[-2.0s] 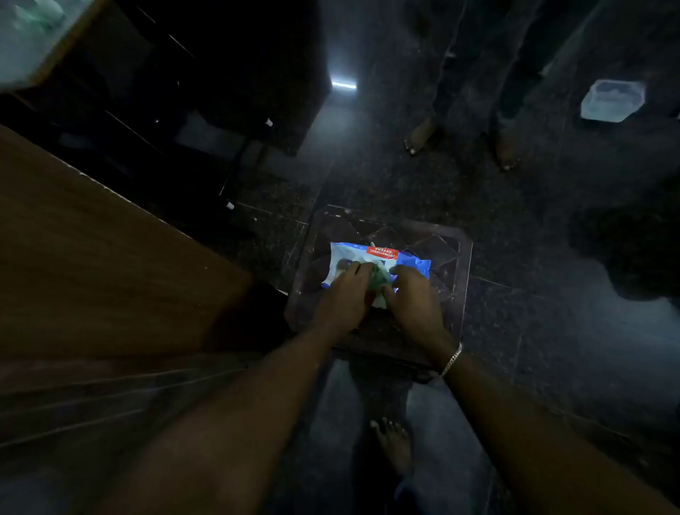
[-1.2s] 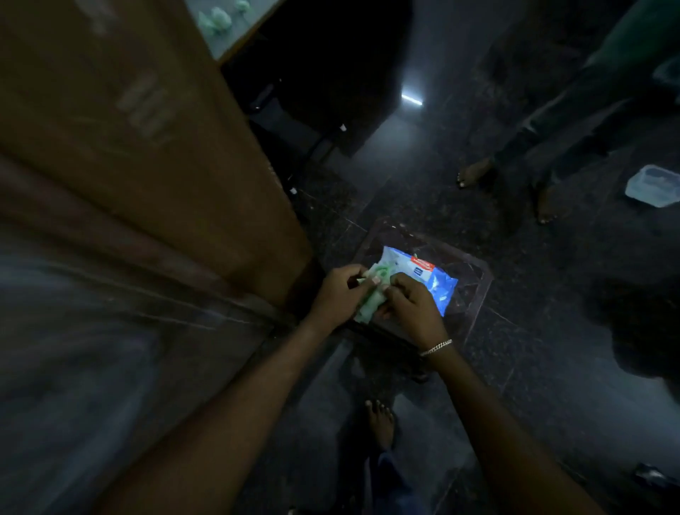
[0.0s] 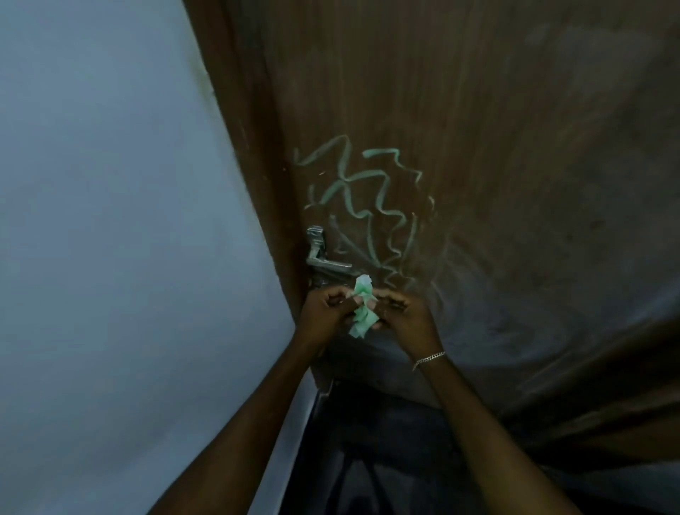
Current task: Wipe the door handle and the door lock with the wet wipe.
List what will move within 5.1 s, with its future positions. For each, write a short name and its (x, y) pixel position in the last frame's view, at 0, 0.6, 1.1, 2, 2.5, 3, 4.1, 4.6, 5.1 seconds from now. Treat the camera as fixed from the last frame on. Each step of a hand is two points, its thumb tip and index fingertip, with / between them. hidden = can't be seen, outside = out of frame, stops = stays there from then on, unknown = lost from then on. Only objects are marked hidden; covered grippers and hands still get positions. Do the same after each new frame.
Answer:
green wet wipe: (362, 308) (345, 291) (338, 260) (312, 256) (314, 259) (311, 254) (314, 255) (313, 256) (335, 255)
left hand: (358, 299)/(359, 300) (336, 286)/(340, 286) (306, 275)/(312, 278) (306, 267)/(312, 265) (306, 268)/(312, 264) (306, 268)/(313, 264) (305, 269)/(309, 265) (305, 267)/(310, 263) (311, 263)/(313, 261)
right hand: (371, 303)/(369, 291) (348, 289)/(342, 281) (353, 262)/(345, 257) (324, 259)/(320, 257) (321, 264)/(316, 257) (321, 255)/(317, 251) (322, 257)/(316, 249) (320, 269)/(315, 258) (340, 260)/(342, 264)

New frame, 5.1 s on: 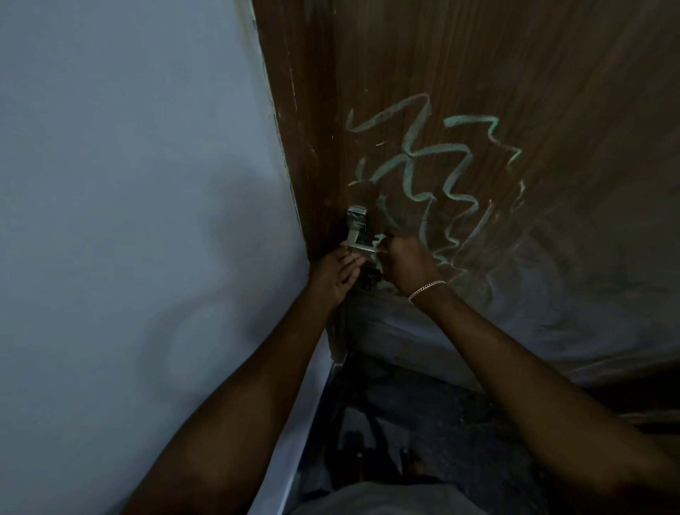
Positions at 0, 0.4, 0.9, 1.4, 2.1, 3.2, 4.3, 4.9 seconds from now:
green wet wipe: (379, 242) (394, 246) (405, 263) (383, 253) (363, 249) (337, 255) (335, 249) hidden
left hand: (350, 250)/(352, 247) (356, 244)/(355, 245) (358, 244)/(359, 247) (358, 244)/(359, 248) (357, 244)/(355, 247) (328, 256)/(339, 258) (326, 258)/(342, 264) (336, 255)/(348, 261)
right hand: (386, 249)/(386, 253) (398, 256)/(400, 253) (413, 271)/(414, 264) (383, 272)/(380, 261) (367, 260)/(367, 254) (342, 264)/(340, 255) (351, 236)/(351, 242) (348, 231)/(351, 240)

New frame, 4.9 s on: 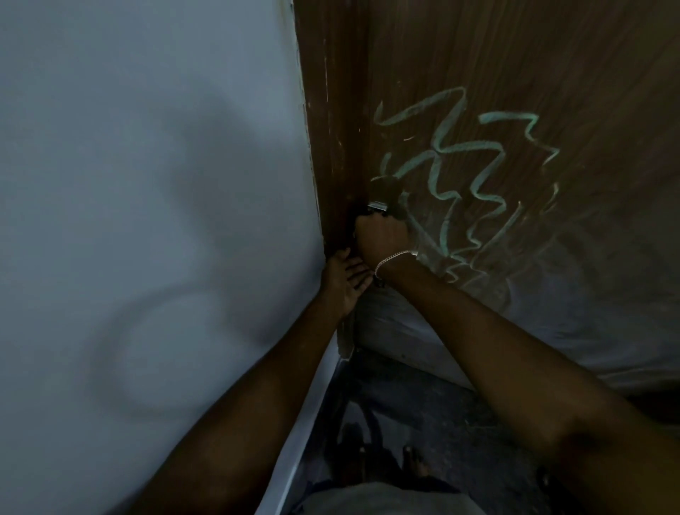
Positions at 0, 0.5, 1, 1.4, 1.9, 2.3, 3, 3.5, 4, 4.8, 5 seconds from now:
green wet wipe: hidden hidden (367, 247) (381, 250) (396, 246) (366, 224) (361, 209) (384, 224) (381, 221) (360, 206) (359, 214)
left hand: (353, 251)/(365, 257) (351, 256)/(362, 254) (355, 247)/(368, 254) (354, 245)/(370, 253) (367, 242)/(377, 248) stops
right hand: (367, 227)/(369, 236) (354, 231)/(355, 234) (385, 237)/(382, 233) (406, 257)/(405, 250) (415, 249)/(414, 239) (379, 231)/(379, 224) (376, 213)/(370, 207) (399, 228)/(394, 229) (397, 224)/(393, 221) (372, 212)/(371, 207) (374, 215)/(372, 210)

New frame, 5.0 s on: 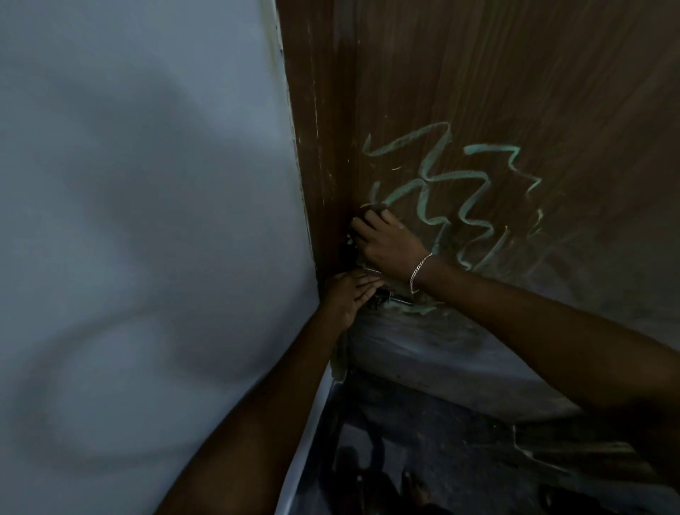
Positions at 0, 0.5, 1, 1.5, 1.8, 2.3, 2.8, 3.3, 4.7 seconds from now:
green wet wipe: (351, 240) (357, 237) (362, 234) (357, 225) (371, 253) (373, 254) (376, 260) (377, 261) (350, 263)
right hand: (366, 240)/(363, 236) (371, 256)/(380, 261) (366, 262)/(374, 269) (372, 246)/(369, 237) (377, 252)/(386, 256) (383, 250)/(381, 245) (410, 262)/(383, 258) (373, 281)/(381, 263) (356, 272)/(350, 277)

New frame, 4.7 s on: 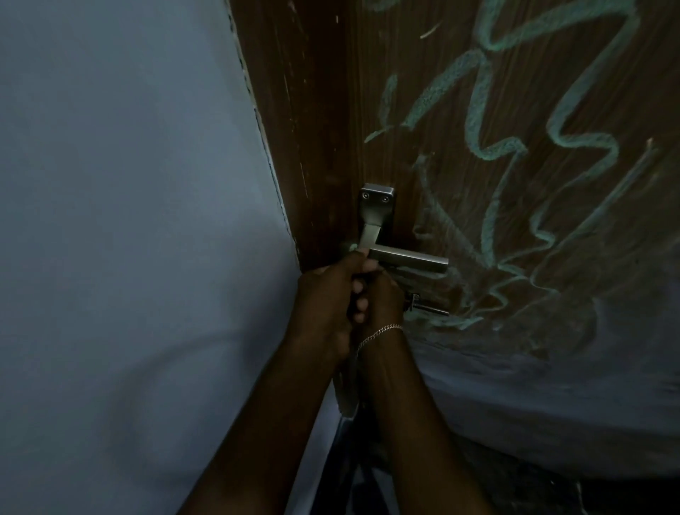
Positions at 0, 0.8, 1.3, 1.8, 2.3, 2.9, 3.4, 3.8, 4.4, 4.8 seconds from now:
green wet wipe: (354, 250) (355, 255) (359, 239) (356, 253) (392, 269) (401, 239) (382, 254) (393, 244) (422, 325) (414, 330)
left hand: (365, 251)/(376, 266) (346, 258)/(363, 272) (338, 261)/(356, 276) (339, 259)/(355, 277) (339, 262)/(354, 280) (347, 267)/(360, 282) (347, 273)/(361, 287) (345, 288)/(357, 301) (384, 327)/(388, 321) (374, 331)/(377, 328)
right hand: (363, 264)/(353, 270) (372, 266)/(355, 263) (378, 264)/(380, 257) (362, 268)/(364, 261) (385, 278)/(387, 264) (401, 260)/(410, 239) (382, 269)/(390, 262) (396, 264)/(398, 259) (435, 328)/(444, 319) (424, 331)/(427, 318)

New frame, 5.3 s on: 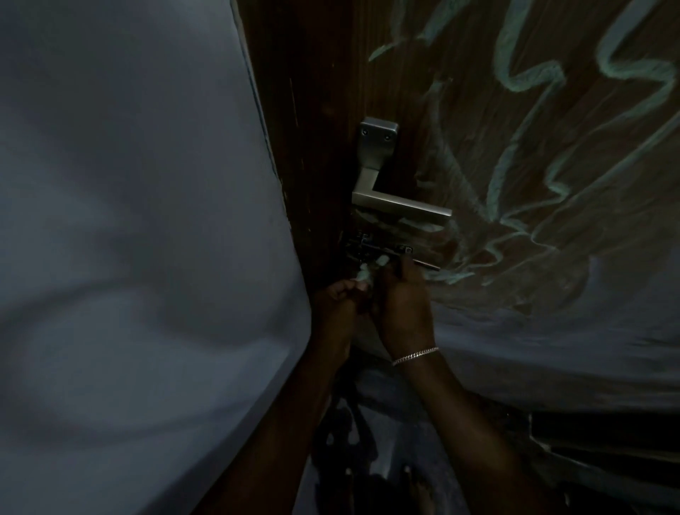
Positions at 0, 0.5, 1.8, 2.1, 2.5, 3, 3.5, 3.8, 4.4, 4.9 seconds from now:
green wet wipe: (372, 269) (374, 253) (341, 248) (362, 248) (412, 260) (402, 268) (416, 262) (410, 259) (375, 259) (391, 270)
right hand: (374, 285)/(376, 281) (397, 265)/(394, 252) (354, 259)/(354, 262) (376, 265)/(379, 262) (435, 270)/(434, 272) (427, 276)/(419, 254) (438, 280)/(426, 268) (426, 280)/(420, 269) (396, 265)/(393, 252) (406, 287)/(396, 274)

